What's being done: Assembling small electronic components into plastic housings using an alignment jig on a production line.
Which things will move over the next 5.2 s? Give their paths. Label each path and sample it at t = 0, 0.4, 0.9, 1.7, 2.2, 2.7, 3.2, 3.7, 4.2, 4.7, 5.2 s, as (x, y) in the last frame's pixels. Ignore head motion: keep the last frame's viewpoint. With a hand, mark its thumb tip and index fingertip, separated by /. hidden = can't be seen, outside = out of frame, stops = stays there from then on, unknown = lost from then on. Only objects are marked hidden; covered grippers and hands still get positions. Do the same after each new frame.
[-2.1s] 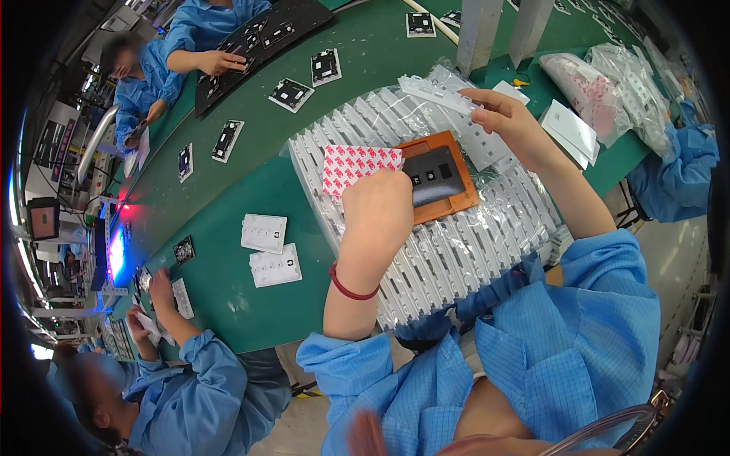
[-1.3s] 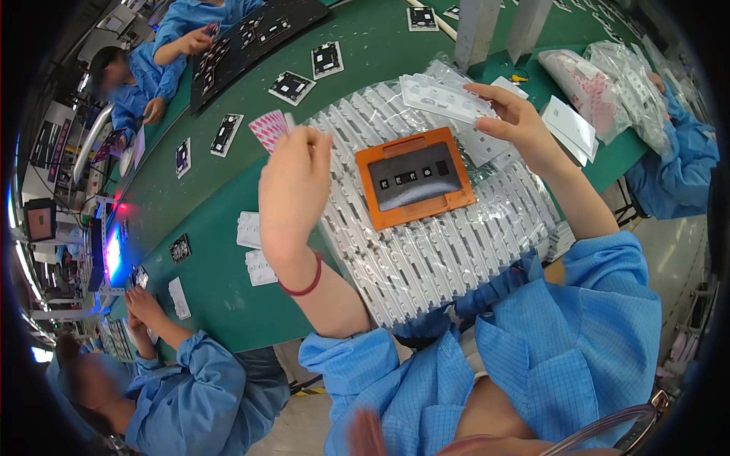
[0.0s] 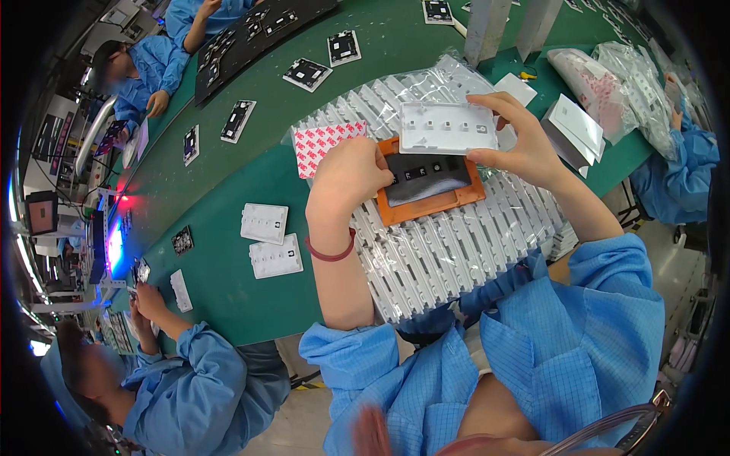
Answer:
pink-printed adhesive backing papers: (323, 146) (263, 123) (302, 151) (295, 156) (296, 157) (293, 155) (295, 159) (300, 160) (297, 156) (299, 157) (291, 164)
white plastic housing: (447, 129) (429, 153) (425, 169) (425, 171) (426, 173) (419, 171) (423, 171) (423, 176) (420, 171) (451, 215) (388, 253)
black-backed adhesive face panel: (427, 177) (427, 177) hidden hidden hidden hidden hidden hidden hidden (447, 214) (357, 267)
left hand: (375, 178)/(373, 176) (328, 129)/(319, 131) (366, 162)/(362, 148) (372, 158)/(373, 148) (372, 159)/(372, 149) (371, 157)/(371, 148) (371, 160)/(369, 151) (375, 163)/(375, 155) (372, 160)/(370, 150) stops
right hand: (474, 160)/(470, 101) (461, 177)/(451, 115) (454, 190)/(436, 134) (453, 187)/(435, 138) (443, 184)/(432, 139) (445, 184)/(433, 146) (441, 106)/(432, 90) (438, 191)/(405, 146) (437, 191)/(407, 146) (474, 234)/(454, 221) (422, 232)/(398, 226)

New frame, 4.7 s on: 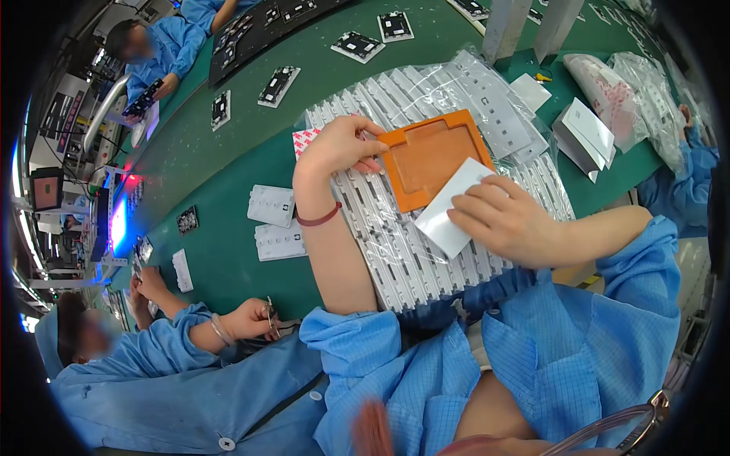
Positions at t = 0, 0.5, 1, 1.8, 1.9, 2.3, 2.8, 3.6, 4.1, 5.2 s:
pink-printed adhesive backing papers: (306, 141) (297, 148) (312, 130) (312, 110) (301, 101) (263, 107) (288, 102) (267, 97) (404, 86) (424, 108)
white plastic housing: (459, 209) (395, 242) (266, 247) stops
black-backed adhesive face panel: (456, 206) (383, 240) hidden hidden hidden hidden hidden hidden hidden hidden
black-backed adhesive face panel: hidden hidden hidden (590, 126) (590, 126) (590, 128) (585, 129) (593, 127) (470, 143) (488, 174)
pink-printed adhesive backing sheet: hidden hidden hidden hidden hidden hidden hidden (588, 127) (470, 139) (488, 171)
left hand: (382, 147)/(377, 139) (382, 146)/(380, 136) (383, 140)/(380, 131) (293, 86)/(274, 63) (261, 97)/(244, 75) (215, 115)/(216, 90) (249, 98)/(242, 76) (325, 85)/(328, 70) (472, 130)/(476, 130) (480, 145)/(495, 147)
right hand: (481, 229)/(462, 215) (431, 222)/(408, 214) (263, 238)/(269, 237) (592, 153)/(596, 137) (585, 156)/(591, 136) (578, 155)/(579, 143) (582, 151)/(583, 147) (599, 137)/(597, 133) (488, 168)/(459, 122) (515, 184)/(459, 132)

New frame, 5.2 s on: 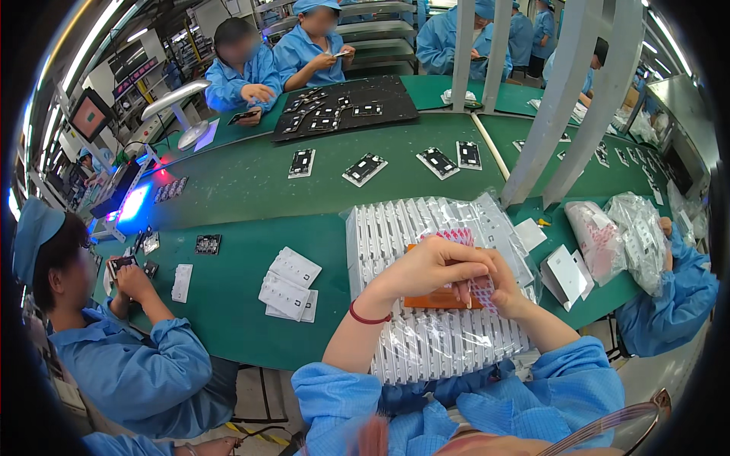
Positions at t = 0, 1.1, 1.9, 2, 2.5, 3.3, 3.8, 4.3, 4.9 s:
pink-printed adhesive backing papers: (452, 237) (449, 238) (448, 239) (449, 238) (450, 234) (442, 228) (448, 234) (458, 238) (412, 220)
black-backed adhesive face panel: (481, 285) (483, 287) (479, 286) (479, 283) (481, 275) (480, 265) (519, 239) (502, 250) (508, 244)
pink-printed adhesive backing sheet: (481, 287) (483, 289) (479, 288) (478, 286) (476, 277) (469, 267) (481, 243) (476, 248) (415, 221)
left hand: (481, 269)/(490, 272) (480, 270)/(493, 270) (480, 274)/(489, 272) (479, 273)/(488, 273) (473, 269)/(484, 271) (463, 262)/(479, 250) (451, 252)/(456, 207) (470, 247)/(460, 205) (377, 193)/(378, 162)
right hand: (498, 298)/(468, 258) (500, 299)/(468, 256) (487, 302)/(467, 259) (487, 300)/(465, 260) (484, 291)/(470, 252) (468, 286)/(480, 242) (537, 240)/(515, 216) (513, 267)/(501, 226) (495, 275)/(522, 204)

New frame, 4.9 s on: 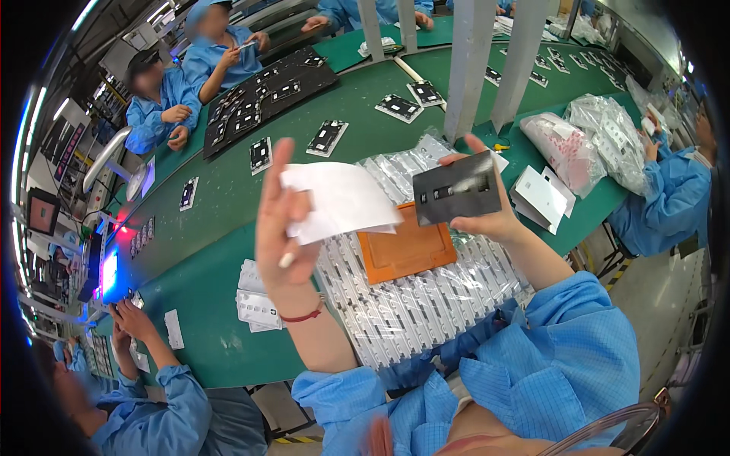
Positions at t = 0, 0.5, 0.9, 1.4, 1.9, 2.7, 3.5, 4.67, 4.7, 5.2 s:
pink-printed adhesive backing papers: (336, 199) (289, 187) (312, 203) (306, 218) (301, 232) (302, 230) (295, 199) (247, 209) (250, 206) (367, 193)
black-backed adhesive face panel: (456, 189) (396, 226) (382, 239) (391, 241) (384, 251) (384, 252) (395, 259) stops
pink-printed adhesive backing sheet: (340, 199) (289, 187) (312, 203) (306, 218) (301, 232) (302, 230) (295, 199) (247, 209) (250, 206) (367, 193)
white plastic housing: hidden hidden hidden hidden hidden hidden (454, 201) (470, 203) (468, 199) (446, 244)
left hand: (284, 188)/(281, 151) (345, 191)/(342, 172) (363, 221)/(363, 220) unknown
right hand: (453, 227)/(462, 138) (415, 253)/(410, 186) (409, 261)/(400, 197) (428, 257)/(406, 200) (415, 269)/(405, 214) (422, 282)/(404, 205) (480, 235)/(463, 220) (463, 200)/(469, 187) (464, 194)/(471, 182) (466, 254)/(481, 233)

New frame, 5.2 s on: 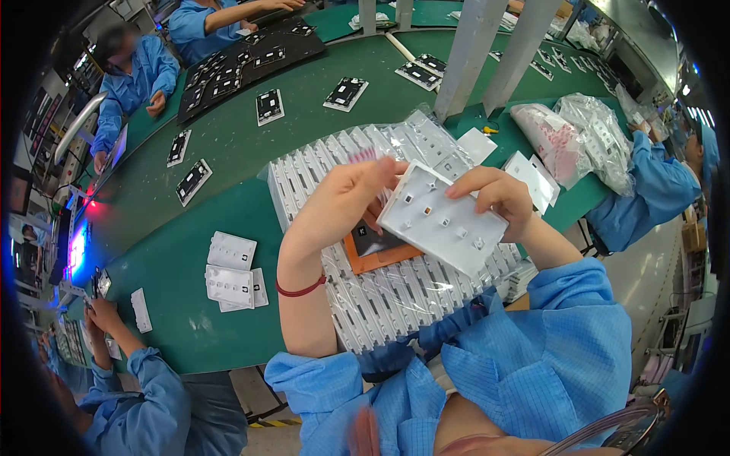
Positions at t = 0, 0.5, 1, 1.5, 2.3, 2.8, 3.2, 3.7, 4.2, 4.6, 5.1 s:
pink-printed adhesive backing papers: (363, 157) (343, 137) (329, 135) (331, 134) (332, 132) (230, 151) (293, 172) (282, 188) stops
pink-printed adhesive backing sheet: (363, 157) (343, 137) (329, 135) (331, 134) (332, 132) (230, 151) (293, 172) (282, 188) stops
white plastic housing: (443, 218) (417, 195) (407, 171) (406, 175) (405, 180) (400, 196) (391, 220) (389, 222) (388, 225) (383, 229) (385, 231)
left hand: (397, 168)/(405, 172) (364, 154)/(375, 163) (348, 141)/(362, 151) (347, 151)/(359, 159) (351, 159)/(358, 162) (321, 147)/(315, 138) (346, 202)/(346, 202) (345, 205)/(340, 208) stops
right hand: (463, 230)/(481, 208) (492, 178)/(483, 143) (442, 212)/(455, 130) (442, 213)/(455, 132) (440, 214)/(450, 140) (436, 223)/(427, 164) (422, 234)/(404, 191) (421, 237)/(401, 194) (406, 223)/(385, 192) (405, 241)/(385, 208) (403, 243)/(383, 201)

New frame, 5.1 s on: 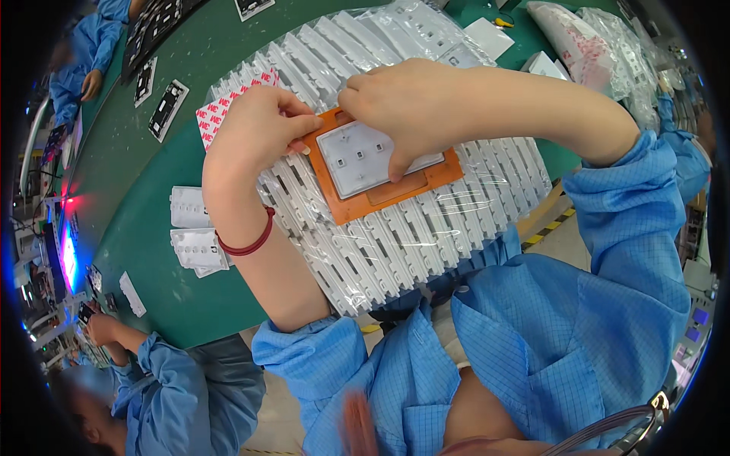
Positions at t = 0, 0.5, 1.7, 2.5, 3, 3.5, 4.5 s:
pink-printed adhesive backing papers: (224, 112) (222, 117) (261, 18) (184, 63) (190, 53) (176, 51) (306, 22)
pink-printed adhesive backing sheet: (224, 112) (222, 117) (261, 18) (184, 63) (190, 53) (176, 51) (306, 22)
white plastic housing: (374, 152) (370, 156) (405, 114) (189, 173) (214, 167) stops
white face panel with pink-printed backing: hidden hidden (594, 97) hidden hidden (555, 85) (439, 101)
left hand: (314, 122)/(307, 126) (313, 124)/(307, 126) (370, 99)/(357, 84) (259, 33)/(254, 53) (254, 36)/(239, 29) (172, 57)/(173, 32) (375, 52)/(381, 25)
right hand: (401, 166)/(368, 109) (408, 169)/(376, 128) (414, 121)/(396, 107) (183, 181)/(189, 169) (179, 188)/(151, 181) (554, 113)/(558, 102) (426, 110)/(415, 84)

